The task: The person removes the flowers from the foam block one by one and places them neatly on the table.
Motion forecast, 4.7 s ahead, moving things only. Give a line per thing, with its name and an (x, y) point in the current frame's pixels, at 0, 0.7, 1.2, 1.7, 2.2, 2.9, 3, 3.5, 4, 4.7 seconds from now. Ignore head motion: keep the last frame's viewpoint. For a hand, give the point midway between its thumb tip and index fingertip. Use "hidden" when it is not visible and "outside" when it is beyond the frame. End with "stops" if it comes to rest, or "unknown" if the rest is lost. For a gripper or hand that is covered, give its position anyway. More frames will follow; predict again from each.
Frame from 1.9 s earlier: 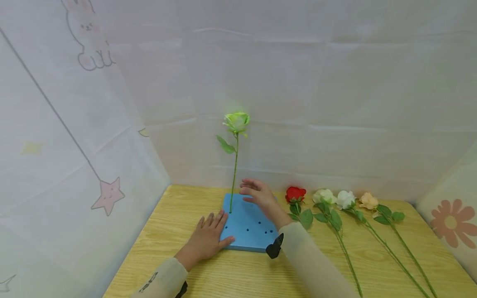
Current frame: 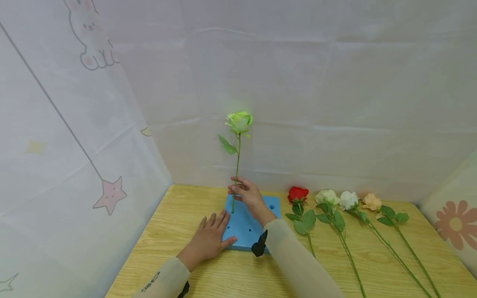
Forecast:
light green rose with long stem: (238, 160) (239, 154) (246, 161) (258, 168) (275, 178) (296, 188) (299, 190) (318, 197) (333, 205) (361, 217)
right hand: (225, 182) (225, 177) (233, 183) (246, 190) (263, 201) (283, 211) (286, 212) (305, 219) (321, 228) (350, 238)

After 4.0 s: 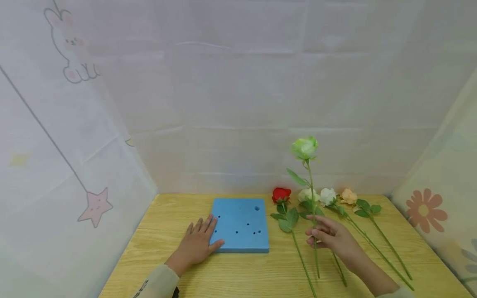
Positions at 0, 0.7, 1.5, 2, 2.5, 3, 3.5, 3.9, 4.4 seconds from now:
light green rose with long stem: (312, 200) (338, 209) (369, 219) (385, 223) (401, 228) (406, 229) (406, 229) (411, 229) (409, 233)
right hand: (303, 223) (329, 230) (361, 240) (378, 241) (397, 245) (401, 243) (402, 241) (402, 238) (410, 245)

